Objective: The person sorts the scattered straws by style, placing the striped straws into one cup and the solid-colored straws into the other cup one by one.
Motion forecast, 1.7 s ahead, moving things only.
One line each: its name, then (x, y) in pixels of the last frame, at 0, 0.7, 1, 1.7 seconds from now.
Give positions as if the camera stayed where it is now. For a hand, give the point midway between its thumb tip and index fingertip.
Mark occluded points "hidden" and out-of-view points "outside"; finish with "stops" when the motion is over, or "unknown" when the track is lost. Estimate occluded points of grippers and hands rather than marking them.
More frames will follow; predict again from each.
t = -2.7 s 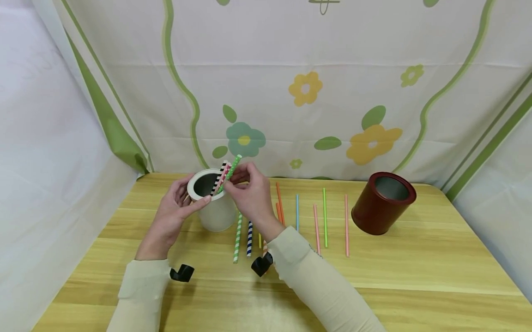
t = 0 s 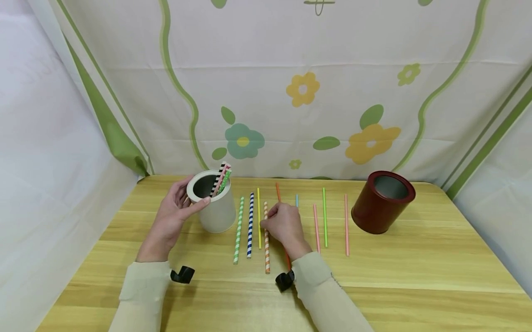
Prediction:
orange and white striped straw: (267, 238) (268, 226) (268, 220) (271, 208)
right hand: (264, 223) (269, 208) (272, 202) (277, 194)

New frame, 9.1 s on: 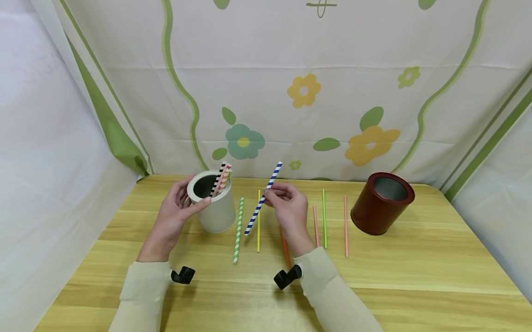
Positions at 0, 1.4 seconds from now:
blue and white striped straw: (263, 198) (265, 176)
right hand: (266, 190) (272, 174)

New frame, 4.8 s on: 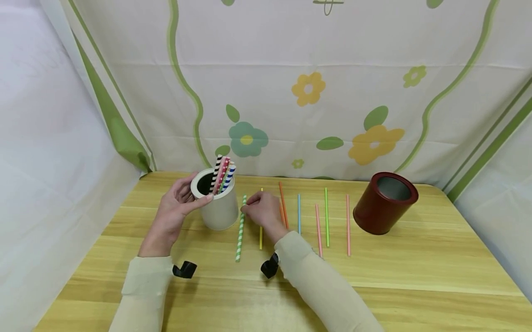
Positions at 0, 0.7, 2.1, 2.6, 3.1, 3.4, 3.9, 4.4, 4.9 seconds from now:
green and white striped straw: (241, 228) (243, 228) (251, 211) (260, 192) (267, 169) (261, 165) (246, 168) (238, 173) (233, 175)
right hand: (244, 207) (242, 214) (257, 194) (269, 178) (279, 159) (275, 156) (255, 162) (241, 171) (233, 178)

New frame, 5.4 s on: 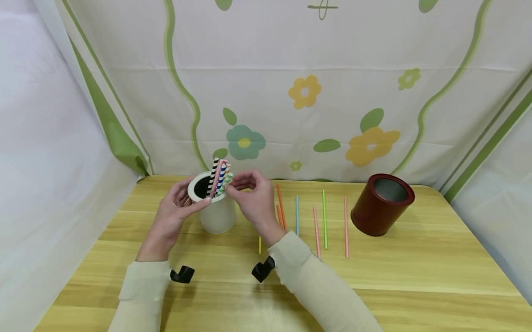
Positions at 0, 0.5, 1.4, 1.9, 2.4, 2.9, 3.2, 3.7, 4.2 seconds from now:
solid yellow straw: (259, 243) (259, 243) (259, 243) (259, 243) (259, 243) (275, 221) (273, 218) (273, 219) (269, 215)
left hand: (199, 189) (200, 189) (195, 182) (258, 207) (265, 212) (269, 216) (268, 215) (270, 212) (266, 205)
right hand: (229, 184) (267, 193) (397, 189) stops

